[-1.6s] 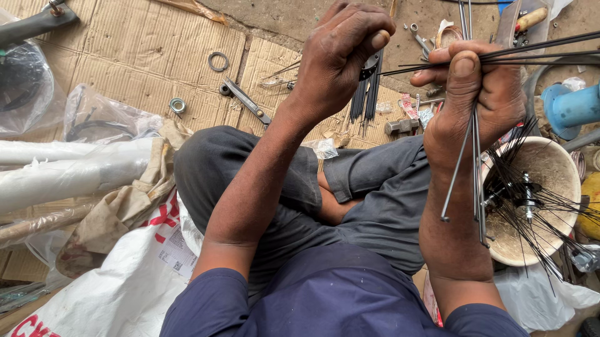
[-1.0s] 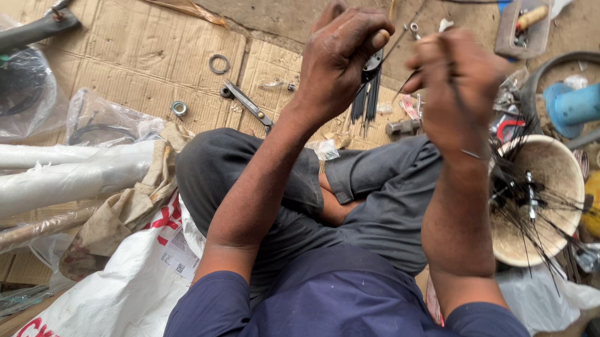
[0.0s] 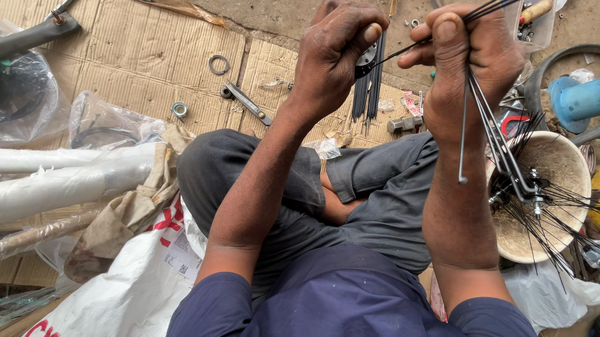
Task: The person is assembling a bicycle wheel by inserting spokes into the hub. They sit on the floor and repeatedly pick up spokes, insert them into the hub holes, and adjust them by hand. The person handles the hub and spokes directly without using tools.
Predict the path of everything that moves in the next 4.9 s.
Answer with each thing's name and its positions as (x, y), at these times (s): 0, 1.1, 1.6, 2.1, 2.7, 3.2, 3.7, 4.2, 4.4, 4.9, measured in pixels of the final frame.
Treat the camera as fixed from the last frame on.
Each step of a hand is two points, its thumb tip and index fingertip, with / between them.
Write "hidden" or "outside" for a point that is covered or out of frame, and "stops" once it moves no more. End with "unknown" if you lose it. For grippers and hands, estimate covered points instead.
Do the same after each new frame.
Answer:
black bicycle wheel hub: (364, 59) (357, 55) (366, 57) (358, 56) (361, 55) (361, 56) (334, 38) (295, 26) (308, 36) (305, 31)
bunch of black spokes: (466, 61) (479, 60) (428, 74) (472, 55) (480, 61) (461, 44) (401, 135) (416, 111) (399, 111) (392, 117)
left hand: (377, 32)/(385, 24) (368, 23)/(372, 19) (377, 29)/(383, 26) (370, 25)/(377, 24) (370, 24)/(378, 21) (374, 30)/(378, 25) (329, 11)/(331, 18) outside/(281, 13) outside/(296, 20) outside/(287, 17)
right hand: (449, 28)/(434, 26) (466, 15)/(435, 20) (383, 36)/(394, 49) (457, 5)/(425, 10) (457, 11)/(428, 12) (419, 28)/(408, 34) (380, 143)/(384, 147) (400, 108)/(395, 112) (390, 115)/(384, 114) (385, 117)/(380, 114)

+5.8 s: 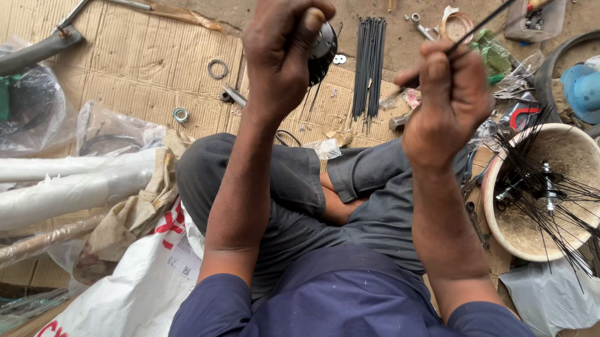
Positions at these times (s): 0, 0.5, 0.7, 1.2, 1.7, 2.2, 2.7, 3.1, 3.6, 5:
black bicycle wheel hub: (321, 49) (341, 57) (340, 56) (345, 58) (348, 62) (345, 59) (345, 60) (346, 67) (336, 52) (388, 22)
bunch of black spokes: (455, 47) (455, 45) (466, 58) (452, 61) (454, 53) (414, 48) (456, 19) (402, 25) (427, 60) (500, 13)
left hand: (319, 18)/(324, 11) (355, 28)/(352, 20) (357, 27)/(352, 22) (361, 30)/(356, 25) (365, 38)/(362, 29) (360, 31)/(356, 25) (355, 34)/(360, 26) (359, 34)/(361, 23) (343, 22)/(345, 20) outside
right hand: (435, 62)/(423, 58) (454, 44)/(448, 42) (458, 44)/(445, 36) (431, 53)/(411, 51) (433, 40)/(413, 42) (381, 26)/(387, 51) (433, 4)/(411, 4) (375, 18)/(400, 34) (397, 50)/(386, 67) (520, 8)/(490, 9)

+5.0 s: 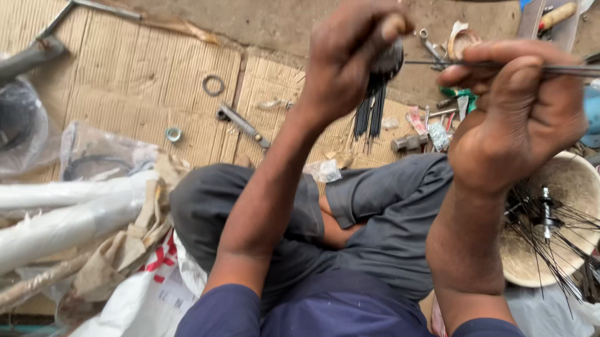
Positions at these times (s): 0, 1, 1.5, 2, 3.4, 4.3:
black bicycle wheel hub: (384, 61) (378, 83) (372, 91) (375, 83) (371, 92) (368, 104)
bunch of black spokes: (506, 67) (434, 34) (407, 76) hidden hidden hidden
left hand: (394, 23)/(398, 22) (396, 51)/(400, 47) (388, 57)/(397, 49) (385, 51)/(392, 45) (415, 55)/(400, 49) (417, 65)/(407, 52)
right hand: (529, 68)/(495, 58) (428, 58)/(430, 63) (416, 61)/(422, 36) (404, 99)/(428, 39) (334, 124)/(359, 65) (323, 131)/(338, 90)

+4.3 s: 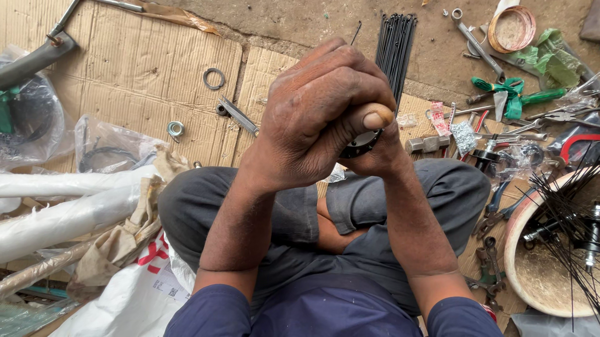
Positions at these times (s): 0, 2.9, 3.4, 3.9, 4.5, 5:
black bicycle wheel hub: (361, 139) hidden (229, 67) (242, 102) (263, 114) (287, 138)
bunch of black spokes: hidden hidden hidden hidden (431, 52) (450, 74)
left hand: (393, 121)/(387, 102) (315, 33)/(311, 56) (51, 46)/(93, 35) (86, 90)/(84, 67) (30, 29)/(98, 41) (71, 38)/(150, 64)

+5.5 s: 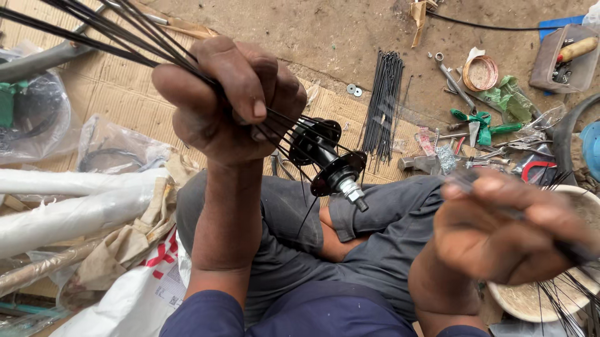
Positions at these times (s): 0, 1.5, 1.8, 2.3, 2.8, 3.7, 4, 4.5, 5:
black bicycle wheel hub: (327, 159) (330, 177) (330, 174) (322, 167) (327, 174) (317, 126) (307, 108) (283, 97) (280, 87)
bunch of black spokes: (497, 201) (474, 240) (462, 244) (489, 239) (457, 225) (473, 154) (484, 113) (434, 66) hidden
left hand: (160, 84)/(251, 118) (152, 112)/(255, 141) (165, 114)/(262, 138) (166, 102)/(262, 127) (167, 109)/(266, 132) outside/(243, 22) outside/(231, 16) outside/(203, 13) outside/(198, 9)
right hand: (533, 237)/(539, 209) (511, 290)/(515, 262) (474, 301)/(496, 272) (522, 296)/(526, 267) (479, 266)/(490, 239) (476, 157)/(458, 142) (475, 126)/(445, 102) (462, 72)/(425, 70) (392, 85)/(394, 76)

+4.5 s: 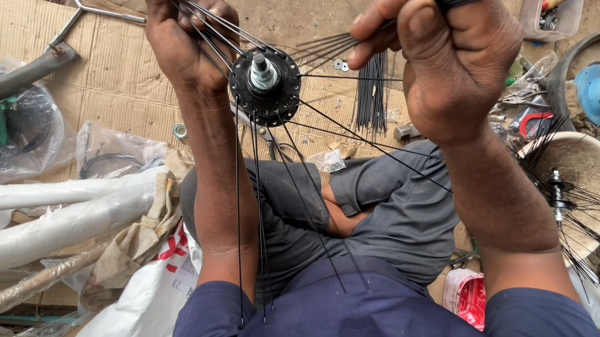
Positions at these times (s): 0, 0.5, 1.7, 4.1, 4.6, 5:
black bicycle wheel hub: (264, 84) (261, 74) (289, 73) (314, 56) (312, 57) (309, 55)
bunch of black spokes: (403, 21) hidden (455, 58) (450, 125) (425, 100) (447, 111)
left hand: outside/(172, 3) outside/(167, 0) outside/(169, 21) (134, 30)/(173, 28) (142, 28)/(175, 28) (134, 14)/(174, 36)
right hand: (430, 20)/(396, 28) (366, 50)/(368, 42) (433, 71)/(402, 64) (443, 123)/(423, 104) (357, 99)/(361, 92) (417, 106)/(408, 93)

